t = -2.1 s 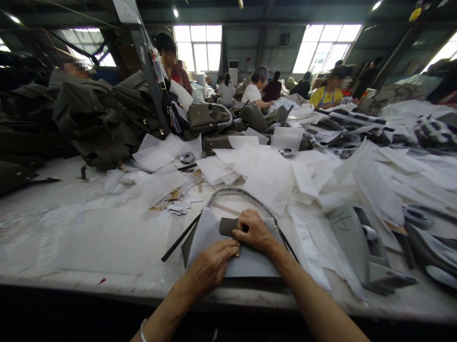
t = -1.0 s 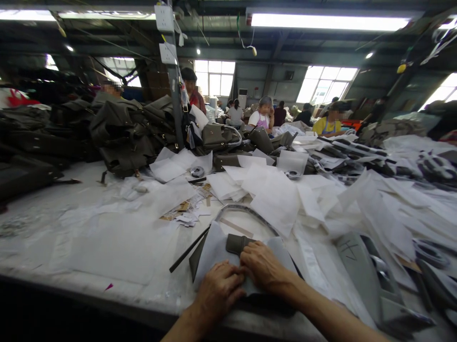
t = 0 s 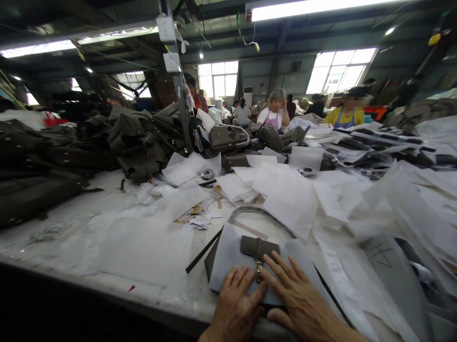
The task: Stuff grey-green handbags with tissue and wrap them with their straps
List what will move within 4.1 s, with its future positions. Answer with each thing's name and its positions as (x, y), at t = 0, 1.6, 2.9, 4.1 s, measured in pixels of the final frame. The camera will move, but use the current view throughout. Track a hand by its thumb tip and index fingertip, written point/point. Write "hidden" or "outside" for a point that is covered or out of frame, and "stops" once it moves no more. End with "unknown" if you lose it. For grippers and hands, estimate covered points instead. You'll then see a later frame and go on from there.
folded white foam strip: hidden (338, 191) (252, 271) (253, 278)
left hand: (266, 306)/(269, 281) (256, 292)/(270, 284) (258, 312)/(268, 307) (266, 302)/(264, 269)
right hand: (273, 315)/(261, 269) (354, 200)/(352, 198) (282, 297)/(267, 287) (267, 314)/(265, 272)

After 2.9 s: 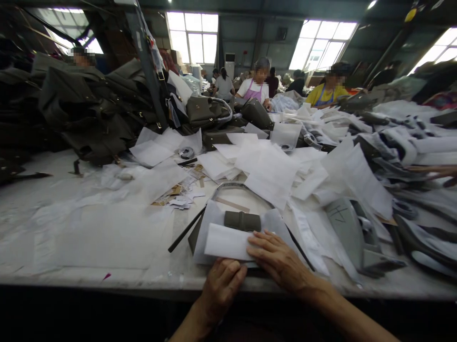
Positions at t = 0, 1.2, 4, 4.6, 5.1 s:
folded white foam strip: (234, 243) (235, 248) (246, 239) (237, 238) (238, 237)
left hand: (240, 276)/(248, 270) (246, 266)/(245, 239) (240, 246)/(253, 240) (243, 249)/(251, 234) (224, 250)/(238, 236)
right hand: (260, 260)/(247, 254) (247, 276)/(246, 242) (272, 268)/(264, 270) (256, 250)/(251, 235) (260, 250)/(250, 236)

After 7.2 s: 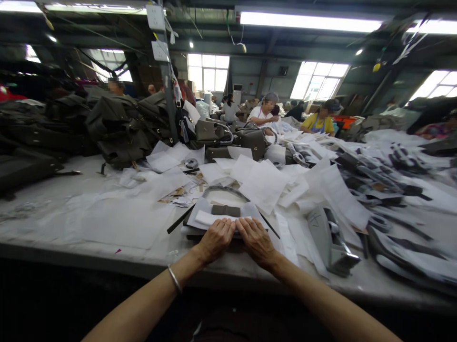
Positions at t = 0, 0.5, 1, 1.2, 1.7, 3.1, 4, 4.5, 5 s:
grey-green handbag with tissue cover: (224, 219) (213, 230) stops
folded white foam strip: (223, 223) (208, 233) (209, 237) (212, 238) (212, 235) (212, 235) stops
clear plastic film strip: hidden hidden hidden hidden (287, 234) (289, 238) (276, 238) (230, 288) (241, 235)
left hand: (231, 233)/(235, 223) (215, 246)/(225, 236) (219, 254)/(229, 242) (220, 253)/(229, 242) (218, 250)/(229, 239) (217, 249)/(229, 240) (221, 252)/(231, 242) (223, 255)/(231, 245) (230, 255)/(233, 248)
right hand: (243, 232)/(235, 222) (226, 248)/(226, 245) (228, 256)/(228, 251) (235, 251)/(232, 239) (293, 250)/(291, 250) (300, 262)/(297, 265) (277, 262)/(284, 265) (222, 260)/(221, 262) (236, 201)/(234, 202)

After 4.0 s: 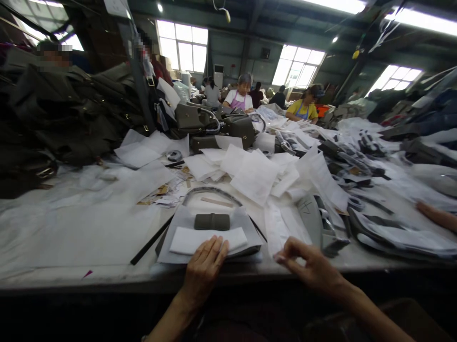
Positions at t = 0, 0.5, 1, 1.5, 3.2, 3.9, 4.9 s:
folded white foam strip: (209, 241) (207, 242) (209, 240) (208, 242) (199, 233) (203, 237) (204, 239)
clear plastic film strip: (275, 233) (238, 306) (238, 232) (234, 234) (228, 246) (233, 262) (234, 286)
left hand: (219, 257)/(228, 244) (222, 260)/(229, 246) (229, 258)/(231, 248) (225, 258)/(239, 244) (212, 245)/(225, 233) (220, 254)/(232, 239) (223, 256)/(233, 242)
right hand: (280, 259)/(286, 261) (227, 277)/(224, 276) (229, 196)/(227, 197) (224, 203)/(221, 201) unknown

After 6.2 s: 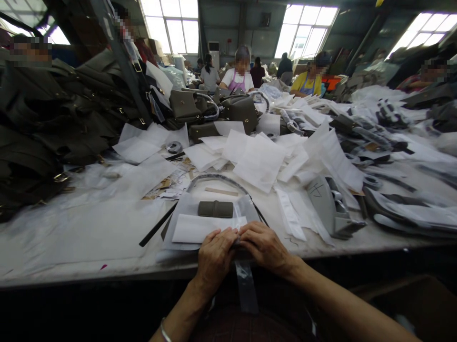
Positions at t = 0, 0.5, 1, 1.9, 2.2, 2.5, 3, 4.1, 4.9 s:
clear plastic film strip: (245, 276) (245, 273) (245, 278) (249, 267) (244, 239) (242, 229) (243, 223) stops
left hand: (235, 244)/(239, 236) (234, 246)/(243, 240) (233, 248)/(243, 246) (234, 250)/(243, 245) (241, 251)/(244, 241) (235, 238)/(238, 241) (240, 242)/(246, 238) stops
right hand: (242, 242)/(237, 244) (248, 249)/(240, 251) (257, 278)/(242, 270) (255, 260)/(245, 266) (246, 240)/(240, 246) (239, 225)/(241, 231) (241, 225)/(242, 227) (342, 204)/(345, 213) (363, 203)/(375, 204)

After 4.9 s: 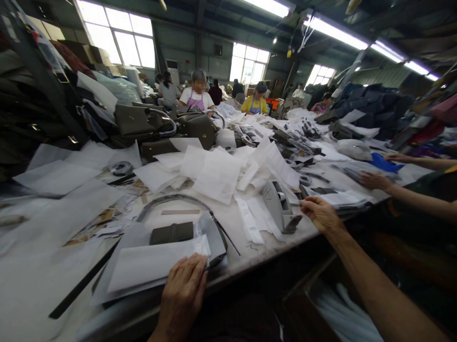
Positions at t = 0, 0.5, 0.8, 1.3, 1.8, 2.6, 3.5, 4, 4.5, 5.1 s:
grey-green handbag with tissue cover: (169, 253) (169, 253) (169, 253) (169, 253) (169, 253) (169, 253) (169, 253) (166, 256) (177, 245) (182, 243)
folded white foam strip: (160, 262) (159, 262) (159, 262) (159, 262) (164, 260) (165, 260) (165, 260) (159, 265) (181, 251) (185, 249)
piece of clear tape: (295, 202) (294, 219) (294, 220) (301, 227) (266, 234) (198, 248) (199, 238) hidden hidden hidden
left hand: (202, 271)/(208, 258) (202, 271)/(208, 257) (202, 271)/(208, 258) (202, 271)/(208, 259) (202, 272)/(209, 259) (200, 273)/(207, 258) (202, 273)/(208, 259) (159, 287)/(167, 262) (156, 294)/(157, 268) (145, 291)/(157, 270)
right hand: (297, 200)/(305, 200) (298, 225)/(302, 223) (299, 220)/(302, 220) (299, 227)/(304, 228) (301, 239)/(308, 243) (202, 249)/(199, 243) (194, 231)/(191, 230) (178, 280)/(169, 254) (181, 281)/(161, 256) (173, 282)/(162, 257)

